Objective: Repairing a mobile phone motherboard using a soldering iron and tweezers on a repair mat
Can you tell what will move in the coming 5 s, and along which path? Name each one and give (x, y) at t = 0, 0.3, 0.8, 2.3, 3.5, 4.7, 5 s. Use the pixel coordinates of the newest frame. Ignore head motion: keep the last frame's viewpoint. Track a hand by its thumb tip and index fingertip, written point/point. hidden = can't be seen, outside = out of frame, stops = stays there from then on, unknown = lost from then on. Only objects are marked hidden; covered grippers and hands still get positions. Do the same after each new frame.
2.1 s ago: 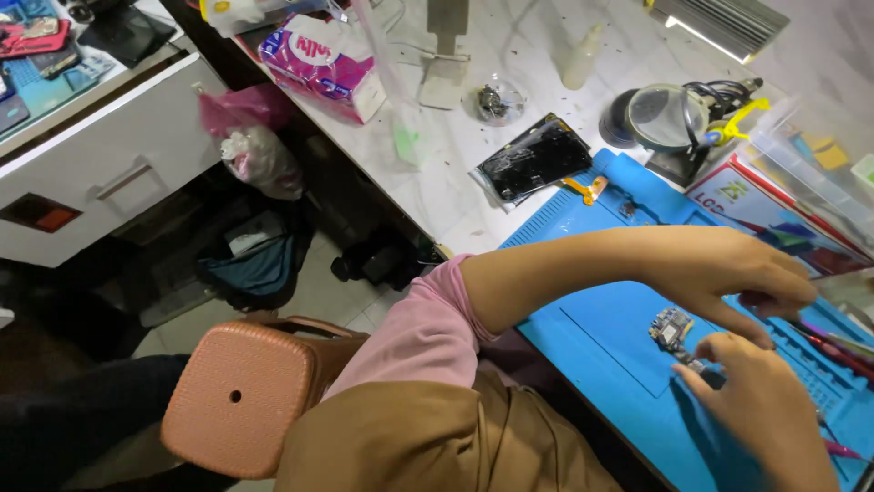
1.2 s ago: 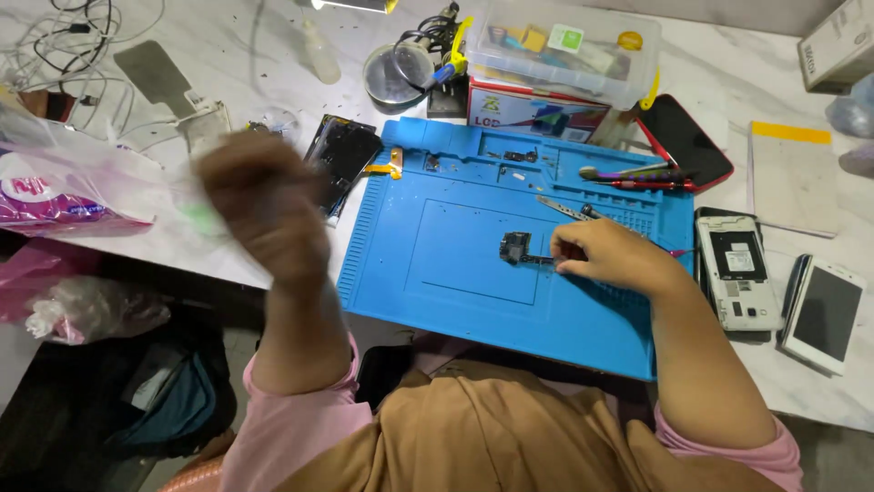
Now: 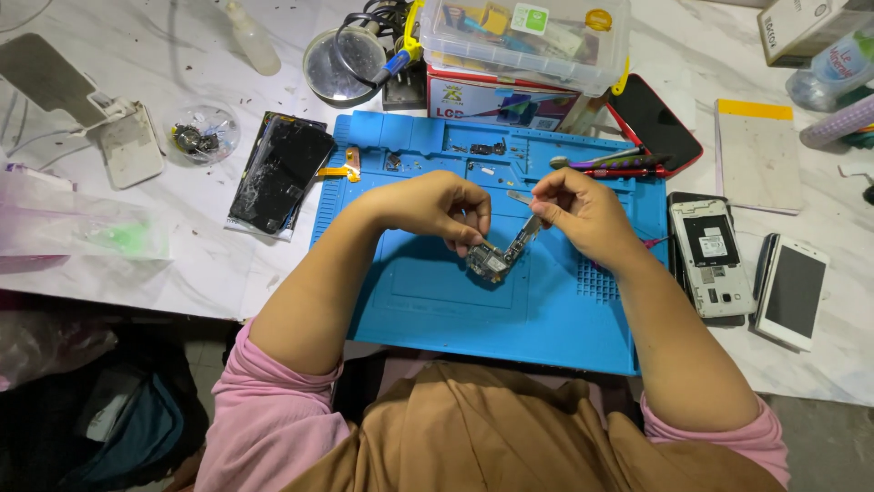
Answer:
orange flex cable: (340, 169) (340, 169) (340, 169) (355, 167) (484, 153) (486, 186) (486, 188)
left hand: (477, 244)/(482, 236) (483, 225)/(477, 225) (488, 175)/(465, 188) (347, 166)/(352, 162) (442, 145)/(439, 139) (483, 189)/(480, 180) (487, 192)/(485, 189)
right hand: (533, 205)/(533, 194) (525, 198)/(524, 194) (517, 207)/(515, 208) (472, 226)/(466, 230) (531, 162)/(524, 166) (524, 193)/(518, 177) (508, 189)/(507, 183)

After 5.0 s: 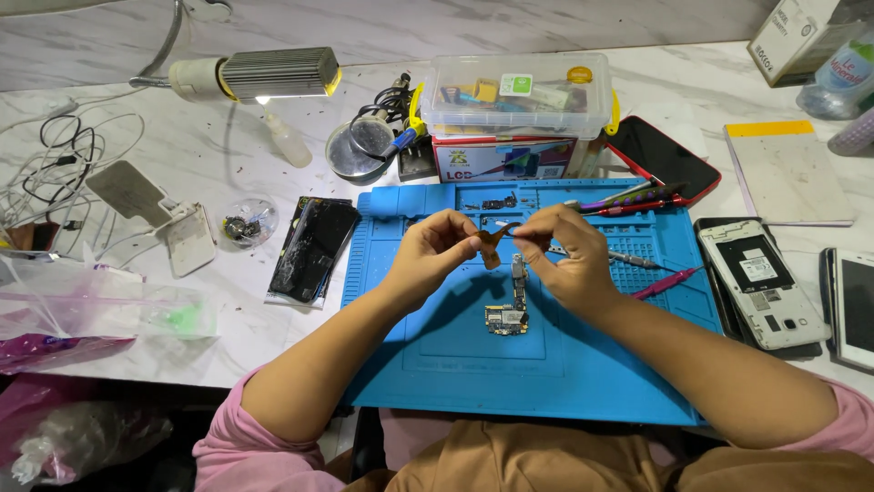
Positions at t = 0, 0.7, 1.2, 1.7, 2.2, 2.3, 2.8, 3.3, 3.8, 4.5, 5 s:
orange flex cable: (494, 239) (493, 246) (507, 215) (514, 215) (516, 208) stops
blue-handled soldering iron: hidden hidden hidden outside outside outside outside outside outside outside (276, 295)
left hand: (496, 243)/(494, 241) (491, 246)/(482, 236) outside outside outside outside outside outside outside unknown
right hand: (517, 237)/(515, 233) (509, 240)/(513, 244) (513, 244)/(515, 245) (509, 249)/(510, 251) (513, 249)/(514, 250) (514, 250)/(516, 251) (514, 247)/(516, 246) (519, 247)/(522, 246) (518, 247)/(521, 246) (526, 243)/(528, 245) (533, 235)/(528, 234)

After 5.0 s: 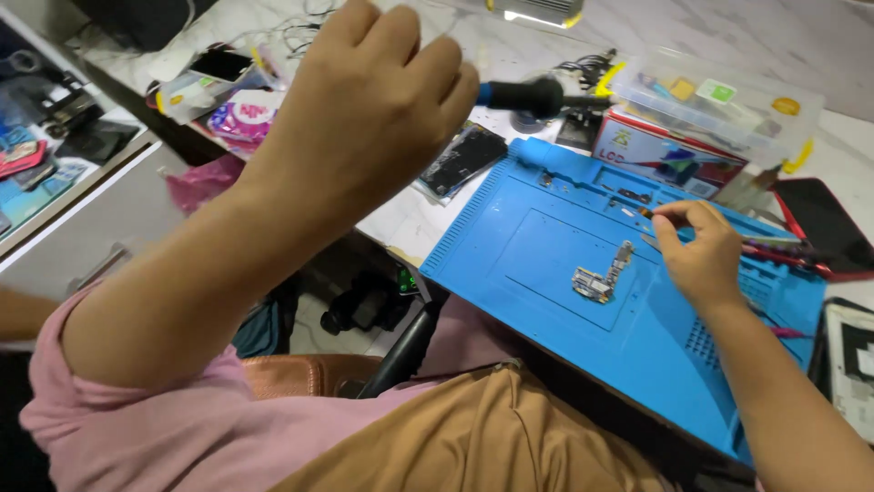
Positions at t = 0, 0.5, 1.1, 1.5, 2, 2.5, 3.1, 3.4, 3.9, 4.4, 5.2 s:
orange flex cable: (646, 213) (672, 214) (669, 221) (666, 221) (656, 229) (656, 229) (656, 229) (656, 229) (656, 229) (659, 212) (600, 188)
blue-handled soldering iron: (516, 96) (567, 203) (648, 240) (693, 261) (742, 284) (716, 333) (760, 336) (762, 339) (736, 338) (717, 339) (701, 366)
left hand: (424, 62)/(424, 105) (498, 203)/(501, 229) (708, 272)/(671, 291) (715, 243)/(757, 274) (636, 213)/(645, 214) (618, 249)/(614, 240) (594, 282)/(590, 279) (608, 286)/(595, 278) (607, 225)/(609, 226) (616, 213)/(623, 211) (569, 246)/(571, 240)
right hand: (661, 217)/(656, 215) (684, 216)/(683, 203) (684, 251)/(668, 253) (672, 274)/(696, 281) (729, 246)/(745, 258) (697, 313)/(713, 319) (723, 310)/(735, 320) (721, 311)/(736, 322) (701, 307)/(713, 315) (684, 309)/(696, 312) (706, 318)/(719, 319)

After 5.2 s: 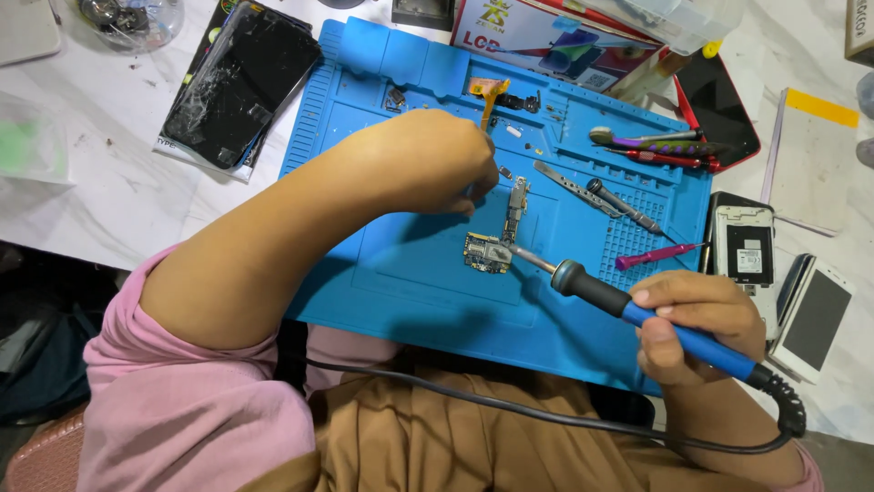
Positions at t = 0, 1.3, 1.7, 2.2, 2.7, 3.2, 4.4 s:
blue-handled soldering iron: (615, 302) (596, 296) (597, 300) (597, 300) (596, 302) stops
left hand: (463, 210)/(463, 200) (465, 232)/(465, 228) (464, 235)/(466, 228) (464, 235)/(463, 227) (464, 237)/(463, 227) stops
right hand: (653, 314)/(668, 312) (632, 292)/(639, 300) (633, 295)/(643, 302) (634, 297)/(646, 302) (633, 298)/(645, 303) (635, 300)/(646, 304) (630, 306)/(642, 312)

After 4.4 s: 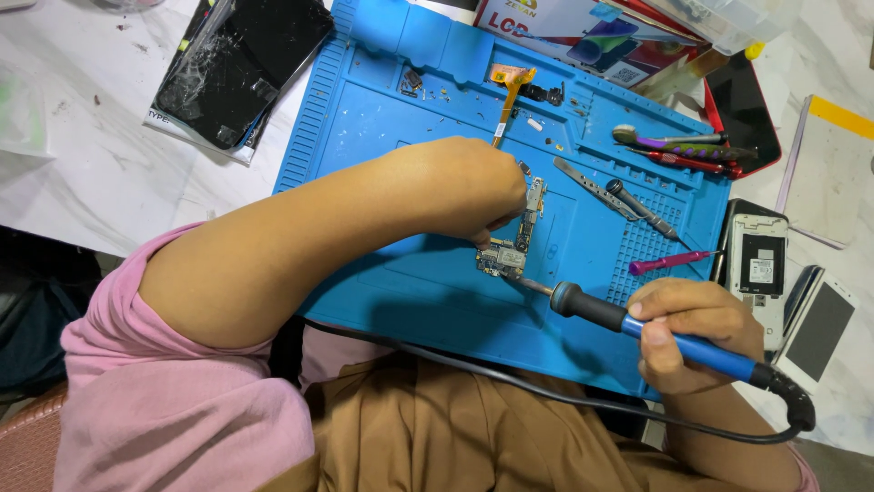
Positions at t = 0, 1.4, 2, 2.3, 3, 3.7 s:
blue-handled soldering iron: (613, 317) (618, 322) (652, 314) (639, 291) (635, 291) (648, 297)
left hand: (476, 240)/(477, 227) (478, 243)/(476, 226) (524, 196)/(513, 191) (678, 437)/(618, 405) outside outside
right hand: (653, 319)/(666, 325) (657, 326)/(670, 331) (658, 360)/(683, 364) (613, 337)/(625, 343) (607, 311)/(620, 317) (618, 330)/(631, 333)

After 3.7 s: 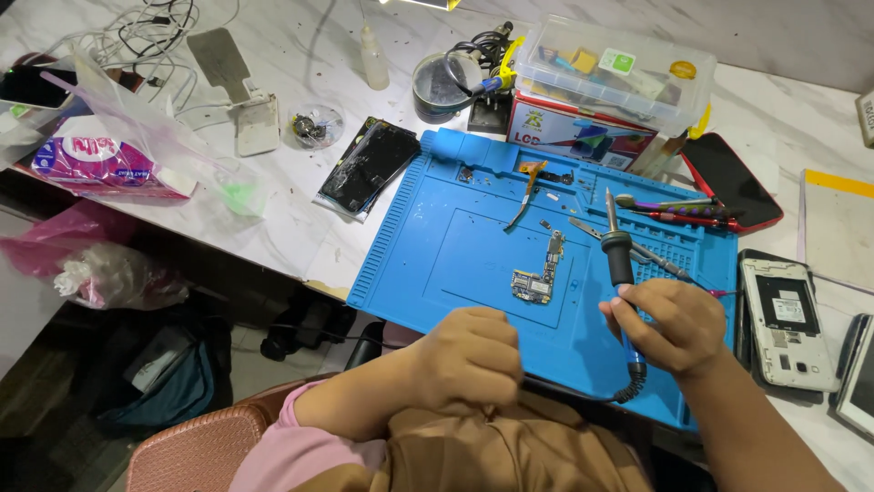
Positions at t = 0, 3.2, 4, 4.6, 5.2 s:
blue-handled soldering iron: (621, 276) (599, 268) (624, 279) (603, 269) (555, 282)
round black soldering tip cleaner: (441, 90) (441, 90) (442, 86) (444, 148) (508, 210)
right hand: (605, 305)/(614, 306) (580, 296)/(592, 297) (619, 303)/(608, 310) (604, 303)/(603, 303) (564, 313)/(563, 306)

